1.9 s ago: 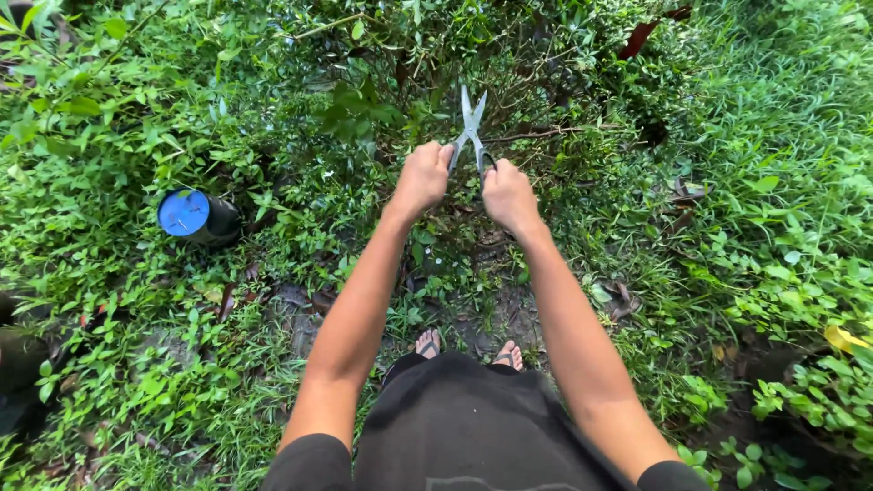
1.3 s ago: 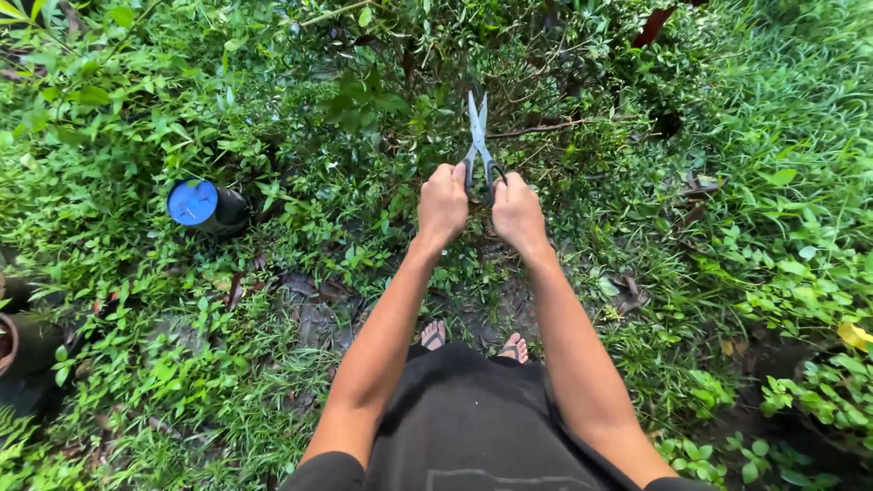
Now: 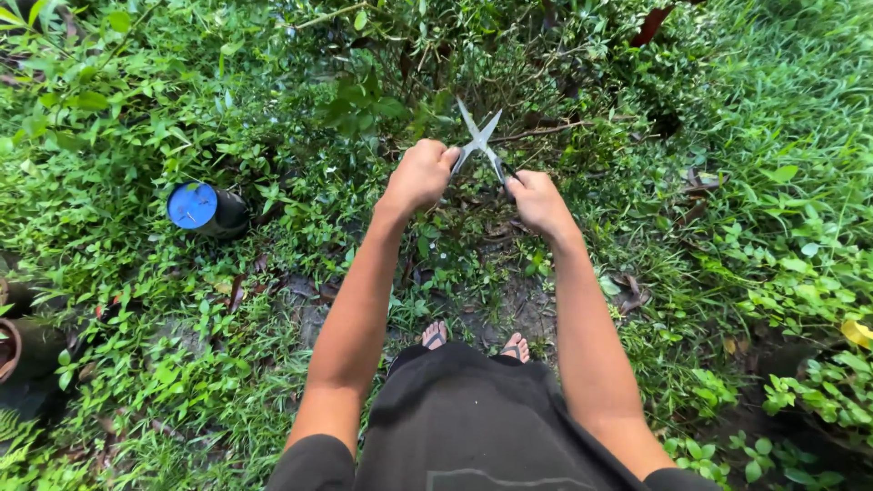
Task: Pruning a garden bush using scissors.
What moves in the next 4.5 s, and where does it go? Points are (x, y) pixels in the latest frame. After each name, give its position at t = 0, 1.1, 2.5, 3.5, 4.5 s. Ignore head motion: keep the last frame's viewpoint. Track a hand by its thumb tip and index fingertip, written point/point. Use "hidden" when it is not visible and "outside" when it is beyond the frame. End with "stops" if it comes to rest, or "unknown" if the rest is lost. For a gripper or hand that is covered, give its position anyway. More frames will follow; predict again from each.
large steel scissors with black handles: (479, 142) (477, 155) (451, 171) (448, 185) (410, 186)
left hand: (458, 152)/(442, 173) (462, 182)/(457, 197) (429, 193)/(427, 207) (424, 215)/(421, 227) (396, 210)/(399, 228)
right hand: (507, 182)/(510, 198) (494, 194)/(499, 206) (471, 212)/(475, 224) (463, 232)/(466, 238) (440, 210)/(449, 216)

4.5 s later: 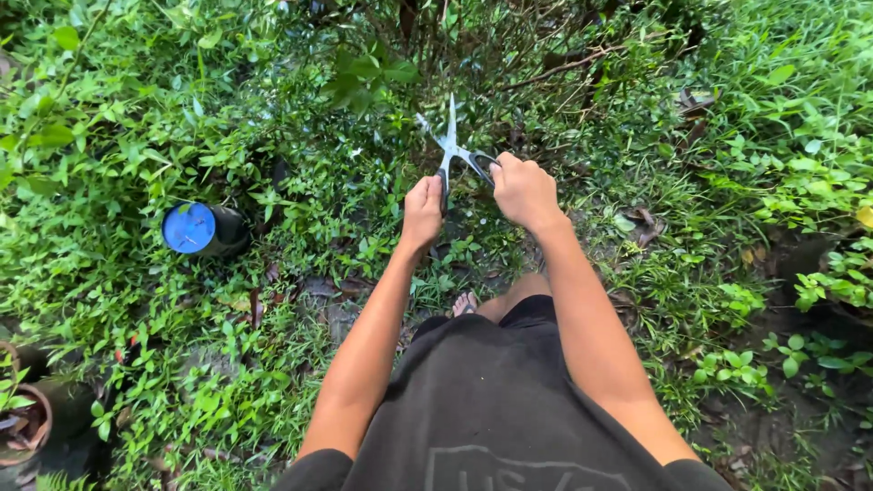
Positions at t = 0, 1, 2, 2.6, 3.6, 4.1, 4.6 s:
large steel scissors with black handles: (452, 149) (461, 207) (483, 177) (485, 180) (665, 218) (605, 239) (600, 212)
left hand: (438, 179)/(444, 197) (433, 224)/(430, 231) (467, 200)/(467, 216) (481, 202)/(490, 219) (658, 235)/(635, 243) (612, 237)/(592, 242) (613, 208)/(599, 206)
right hand: (493, 167)/(501, 172) (502, 226)/(505, 225) (526, 198)/(529, 197) (513, 207)/(518, 211) (672, 250)/(668, 252) (603, 259)/(600, 262) (569, 229)/(568, 228)

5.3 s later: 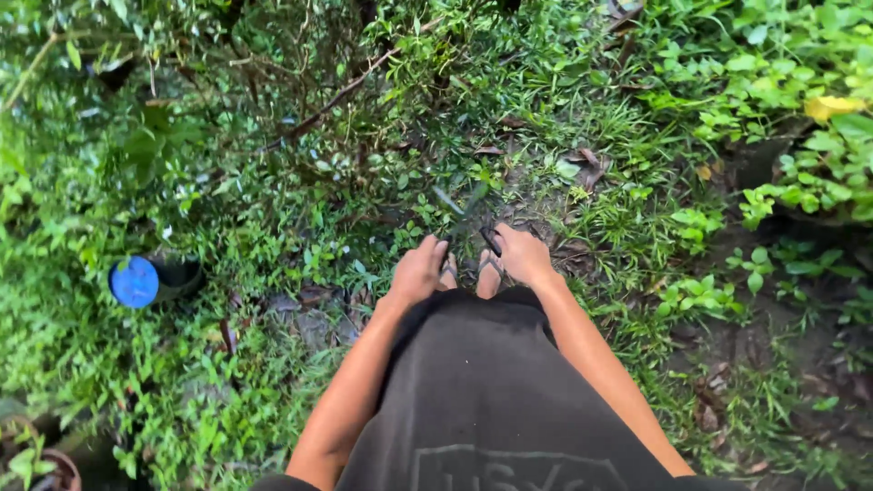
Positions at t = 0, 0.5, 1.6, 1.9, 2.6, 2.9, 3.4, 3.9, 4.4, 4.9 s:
large steel scissors with black handles: (465, 217) (454, 192) (453, 164) (467, 164) (493, 113) (495, 101) (516, 155) (509, 151) (516, 134) (490, 134)
left hand: (444, 245)/(435, 251) (445, 221)/(449, 238) (443, 183)/(450, 206) (455, 193)/(455, 208) (476, 129)/(466, 141) (485, 111)/(476, 128) (496, 173)/(482, 186) (502, 139)/(489, 148) (509, 159)/(500, 172) (486, 166)/(489, 182)
right hand: (495, 240)/(499, 238) (495, 212)/(498, 210) (479, 179)/(485, 189) (490, 197)/(491, 199) (514, 147)/(519, 152) (498, 141)/(501, 149) (542, 175)/(543, 178) (507, 166)/(509, 167) (532, 169)/(535, 174) (536, 152)/(538, 148)

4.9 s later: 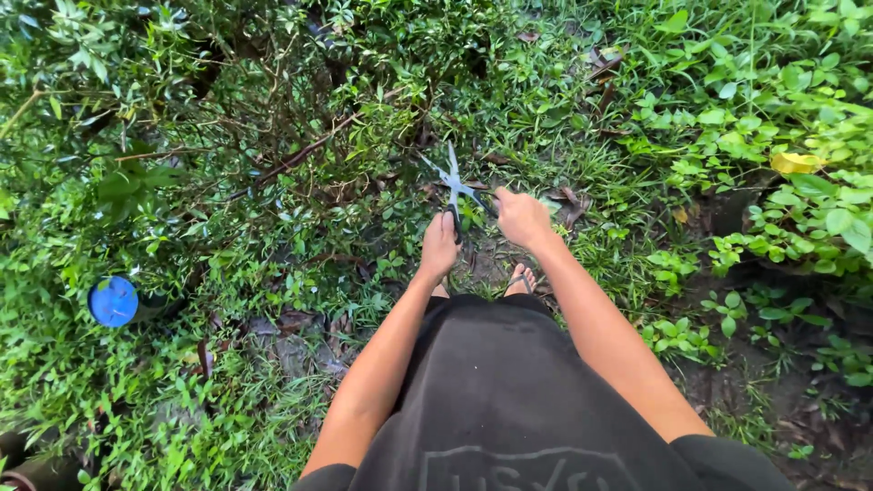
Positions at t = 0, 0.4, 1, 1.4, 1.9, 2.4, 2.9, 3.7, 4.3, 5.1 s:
large steel scissors with black handles: (454, 184) (451, 189) (488, 185) (495, 182) (491, 161) (489, 147) (478, 129) (498, 102) (502, 102) (492, 59)
left hand: (450, 213)/(454, 228) (450, 211)/(454, 223) (469, 202)/(458, 211) (486, 207)/(475, 216) (482, 168)/(470, 179) (480, 165)/(471, 173) (466, 161)/(468, 180) (481, 127)/(473, 146) (496, 120)/(494, 137) (476, 91)/(474, 117)
right hand: (497, 203)/(500, 199) (477, 218)/(483, 215) (507, 212)/(507, 211) (504, 219)/(508, 227) (496, 187)/(496, 190) (495, 175)/(500, 188) (520, 148)/(522, 149) (537, 129)/(538, 128) (519, 139)/(525, 149) (539, 83)/(540, 87)

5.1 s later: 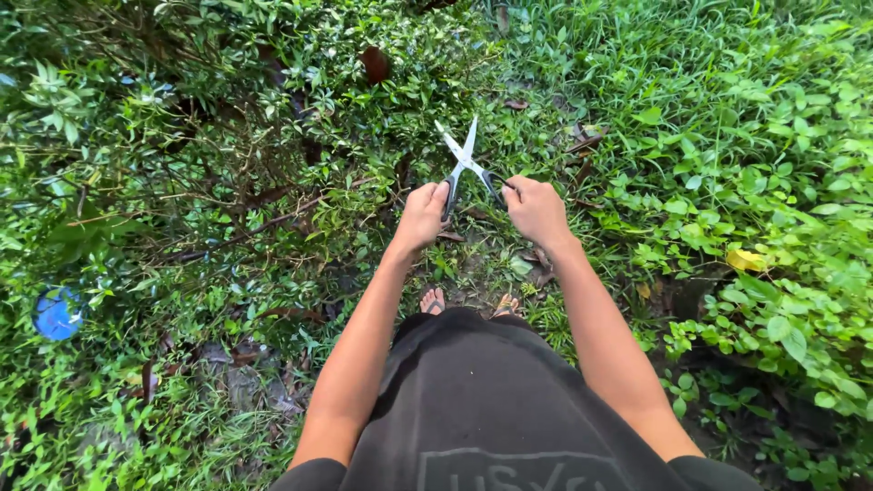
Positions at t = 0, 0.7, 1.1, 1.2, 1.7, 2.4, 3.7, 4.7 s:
large steel scissors with black handles: (465, 160) (458, 142) (463, 161) (460, 157) (479, 149) (471, 161) (448, 180) (432, 164)
left hand: (447, 185)/(443, 206) (444, 164)/(452, 185) (452, 185)/(455, 202) (453, 184)/(456, 202) (462, 165)/(454, 181) (458, 193)/(455, 205) (440, 212)/(441, 231) (430, 197)/(439, 215)
right hand: (505, 189)/(507, 190) (487, 174)/(495, 180) (482, 192)/(489, 200) (486, 194)/(489, 200) (510, 184)/(514, 185) (502, 195)/(507, 194) (497, 186)/(494, 180) (482, 168)/(480, 164)

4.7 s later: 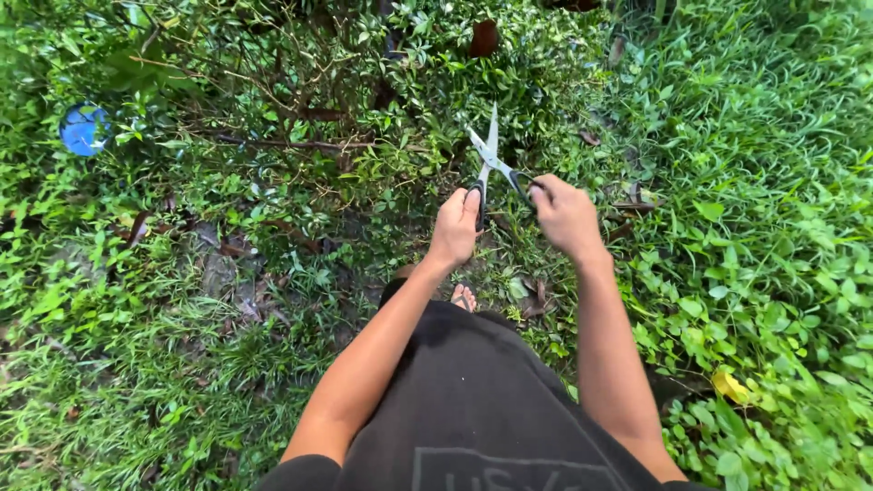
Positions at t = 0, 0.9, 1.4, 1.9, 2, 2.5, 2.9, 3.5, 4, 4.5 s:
large steel scissors with black handles: (491, 160) (486, 137) (446, 110) (448, 120) (450, 121) (447, 93) (462, 112) (484, 115) (520, 157) (527, 173)
left hand: (474, 190)/(473, 211) (477, 174)/(484, 193) (431, 128)/(429, 154) (441, 135)/(440, 155) (439, 137)/(438, 156) (431, 111)/(430, 139) (443, 138)/(443, 164) (480, 136)/(473, 155) (500, 185)/(492, 199) (497, 189)/(489, 203)
right hand: (537, 187)/(536, 182) (521, 176)/(522, 172) (481, 150)/(491, 160) (470, 154)/(474, 166) (473, 155)/(477, 166) (469, 140)/(471, 151) (485, 161)/(491, 171) (496, 161)/(498, 173) (527, 205)/(527, 208) (525, 223)/(527, 236)

